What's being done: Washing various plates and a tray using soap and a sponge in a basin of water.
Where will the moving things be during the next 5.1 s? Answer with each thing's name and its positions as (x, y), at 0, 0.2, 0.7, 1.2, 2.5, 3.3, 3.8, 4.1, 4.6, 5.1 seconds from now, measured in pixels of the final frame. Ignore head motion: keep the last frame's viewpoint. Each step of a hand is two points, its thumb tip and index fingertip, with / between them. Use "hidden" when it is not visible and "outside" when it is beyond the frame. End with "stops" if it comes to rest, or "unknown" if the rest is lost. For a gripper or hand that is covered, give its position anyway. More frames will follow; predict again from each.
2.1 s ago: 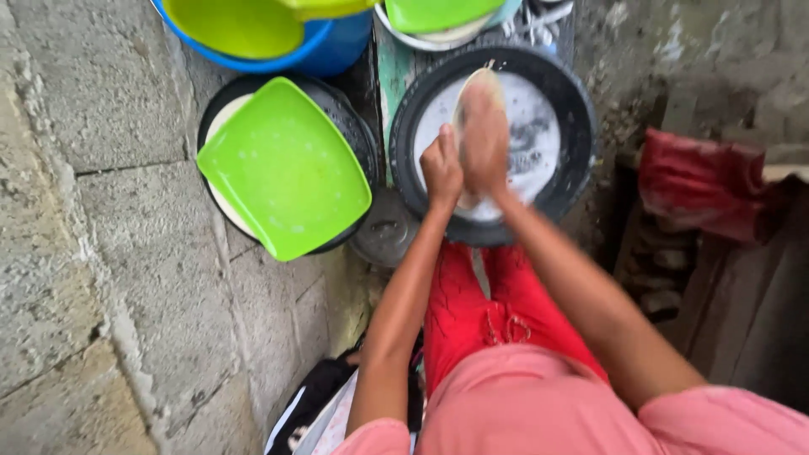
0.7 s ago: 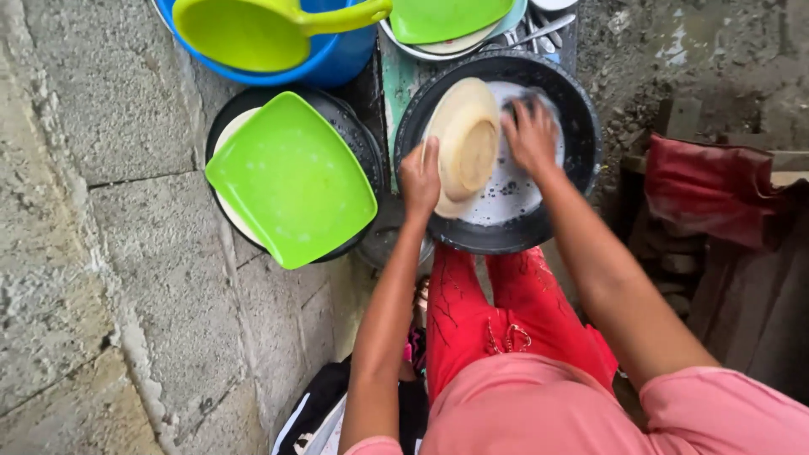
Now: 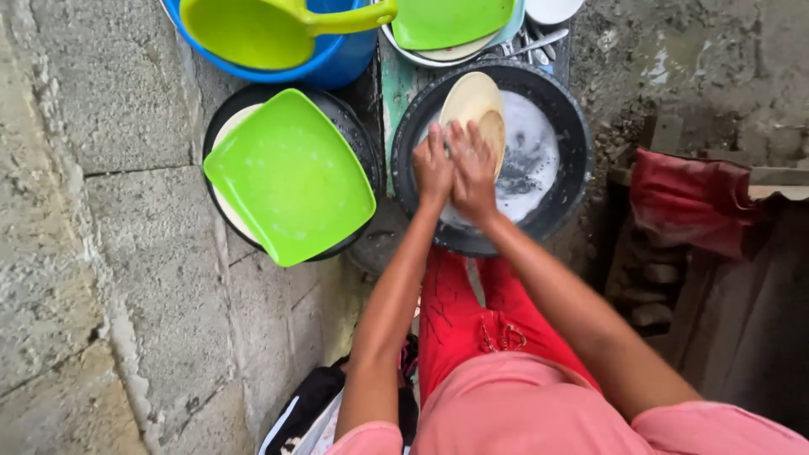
cream round plate: (474, 129) (467, 145) (462, 126) (471, 152) (485, 143) (478, 140) (477, 144) (479, 148) (474, 172) (462, 152)
dark green scrubbing sponge: (480, 104) (465, 102) (458, 135) (485, 84) (494, 86) (458, 154) (462, 132) (457, 136) (453, 118) (476, 184)
left hand: (434, 128)/(450, 149) (443, 131)/(460, 147) (413, 123)/(441, 137) (434, 145)/(453, 163) (470, 171)/(474, 162) (438, 150)/(456, 164) (467, 155)/(474, 160) (467, 157)/(474, 161) (461, 160)/(463, 147) (426, 145)/(442, 161)
right hand: (453, 156)/(451, 124) (466, 122)/(465, 89) (462, 143)/(464, 112) (485, 96)/(483, 81) (499, 82)/(484, 101) (462, 153)/(459, 128) (486, 110)/(494, 81) (481, 109)/(479, 86) (457, 109)/(464, 118) (481, 179)/(477, 164)

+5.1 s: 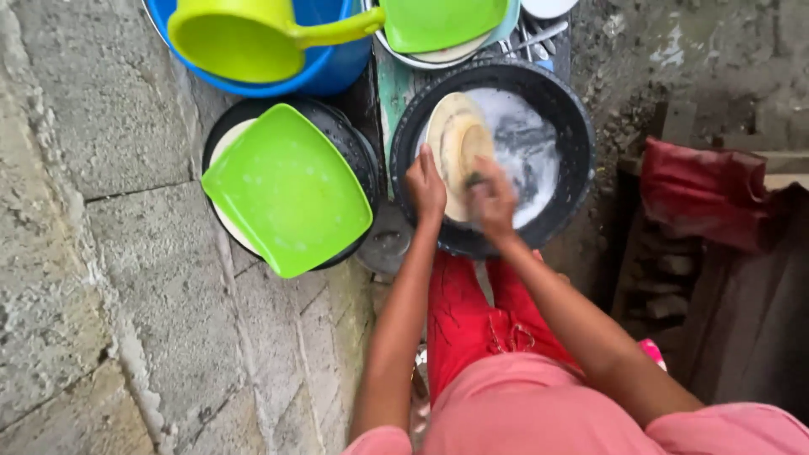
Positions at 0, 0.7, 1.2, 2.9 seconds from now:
cream round plate: (460, 153) (476, 141) (448, 146) (477, 149)
dark green scrubbing sponge: (477, 185) (457, 156) (501, 169) hidden
left hand: (423, 148)/(441, 163) (437, 139)/(454, 160) (418, 148)/(436, 164) (440, 140)/(450, 165)
right hand: (481, 179)/(477, 164) (481, 118)/(483, 96) (498, 173)/(502, 163) (465, 123)/(462, 92)

